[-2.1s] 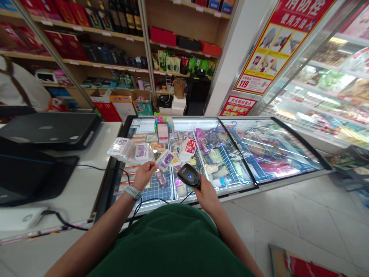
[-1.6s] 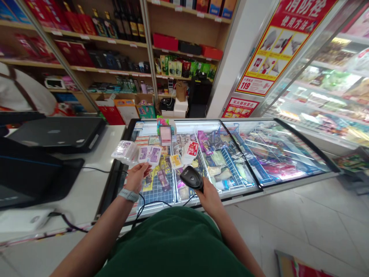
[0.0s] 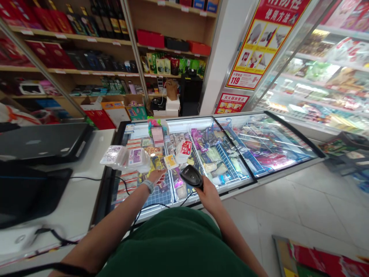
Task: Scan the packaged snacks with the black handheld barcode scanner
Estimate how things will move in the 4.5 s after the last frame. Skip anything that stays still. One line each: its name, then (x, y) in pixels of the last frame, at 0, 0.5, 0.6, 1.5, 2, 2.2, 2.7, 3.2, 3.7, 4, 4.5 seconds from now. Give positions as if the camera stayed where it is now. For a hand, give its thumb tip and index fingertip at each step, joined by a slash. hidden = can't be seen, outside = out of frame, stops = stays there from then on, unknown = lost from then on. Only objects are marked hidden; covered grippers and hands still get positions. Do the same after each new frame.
yellow-label snack packet: (171, 162) (171, 161) (170, 162) (159, 168) (162, 166) (163, 165) (164, 165) (164, 165) (163, 165) (163, 165) (151, 159)

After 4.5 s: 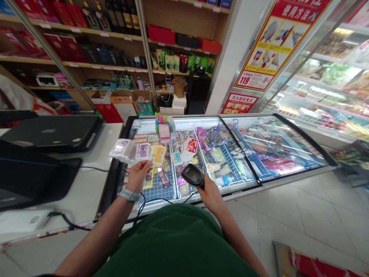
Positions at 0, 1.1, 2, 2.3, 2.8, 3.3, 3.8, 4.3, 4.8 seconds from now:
black handheld barcode scanner: (193, 175) (192, 176) (203, 177) (203, 177) (202, 174) (203, 175) (202, 175) (196, 174) (196, 175)
yellow-label snack packet: (158, 154) (141, 150) stops
left hand: (152, 162)/(151, 163) (133, 161)/(140, 170) (179, 166)/(178, 151) (175, 168)/(179, 154) (175, 171)/(170, 159) (176, 173)/(168, 167) (172, 171)/(168, 163) (168, 167)/(162, 158) (168, 167)/(162, 158)
right hand: (198, 186)/(198, 180) (198, 186)/(197, 181) (207, 187)/(208, 183) (208, 187)/(208, 182) (206, 184)/(206, 179) (207, 185)/(208, 181) (206, 185)/(207, 181) (201, 184)/(201, 179) (202, 185)/(202, 180)

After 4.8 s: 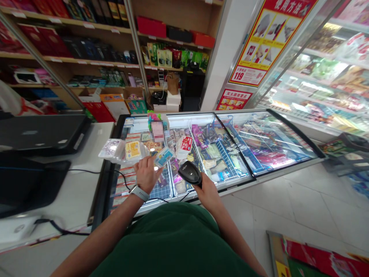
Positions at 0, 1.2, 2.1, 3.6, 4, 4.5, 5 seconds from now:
blue-label snack packet: (164, 157) (155, 153) (133, 145) (133, 149) stops
red-label snack packet: (186, 144) (186, 144) (186, 144) (178, 146) (167, 148) (165, 155) (165, 155)
left hand: (161, 167)/(155, 157) (155, 164)/(144, 157) (150, 157)/(138, 146) (180, 153)/(174, 144) (160, 150)/(164, 151) (154, 158)/(161, 159) (155, 159)/(161, 160)
right hand: (196, 184)/(196, 178) (193, 184)/(194, 179) (194, 183)/(195, 178) (202, 185)/(203, 181) (200, 184)/(201, 179) (197, 183)/(197, 178) (196, 183)/(197, 178)

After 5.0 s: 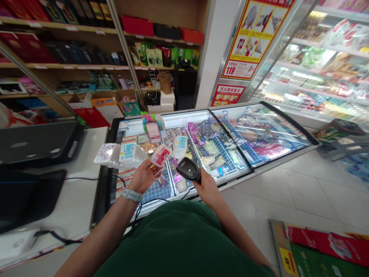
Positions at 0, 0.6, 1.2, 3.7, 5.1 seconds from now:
black handheld barcode scanner: (189, 169) (188, 171) (189, 171) (204, 168) (194, 168)
blue-label snack packet: (182, 143) (182, 143) (182, 143) hidden (170, 152)
right hand: (194, 180)/(195, 175) (194, 181)/(195, 176) (196, 181)/(196, 178) (207, 177)/(209, 173) (199, 178)/(200, 174)

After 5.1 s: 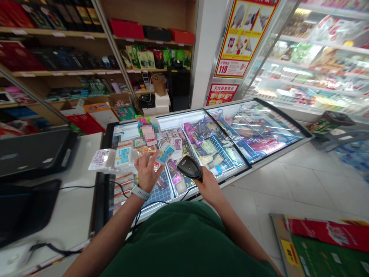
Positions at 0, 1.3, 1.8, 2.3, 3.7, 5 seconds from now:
black handheld barcode scanner: (190, 168) (190, 168) (191, 168) (194, 167) (200, 168) (190, 170)
blue-label snack packet: (165, 154) hidden (155, 161) hidden hidden hidden
purple-label snack packet: (177, 144) (177, 144) (177, 144) (177, 144) (173, 146) (164, 155)
right hand: (196, 178)/(196, 174) (197, 178)/(196, 173) (197, 178)/(198, 174) (199, 176)/(200, 172) (204, 178)/(205, 173) (197, 181)/(196, 175)

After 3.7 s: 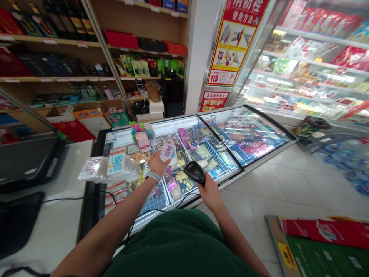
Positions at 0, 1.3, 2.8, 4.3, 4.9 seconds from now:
black handheld barcode scanner: (195, 172) (185, 175) (191, 173) (200, 172) (187, 173)
purple-label snack packet: (168, 152) (159, 160) (150, 166) hidden hidden
blue-label snack packet: hidden (171, 152) (171, 152) (169, 154) (159, 162)
left hand: (170, 159)/(162, 151) (157, 169)/(152, 157) (155, 171)/(145, 166) (172, 162)/(163, 153) (157, 172)/(152, 158)
right hand: (199, 182)/(199, 177) (192, 185)/(191, 179) (195, 183)/(196, 178) (203, 181)/(205, 177) (192, 183)/(192, 178)

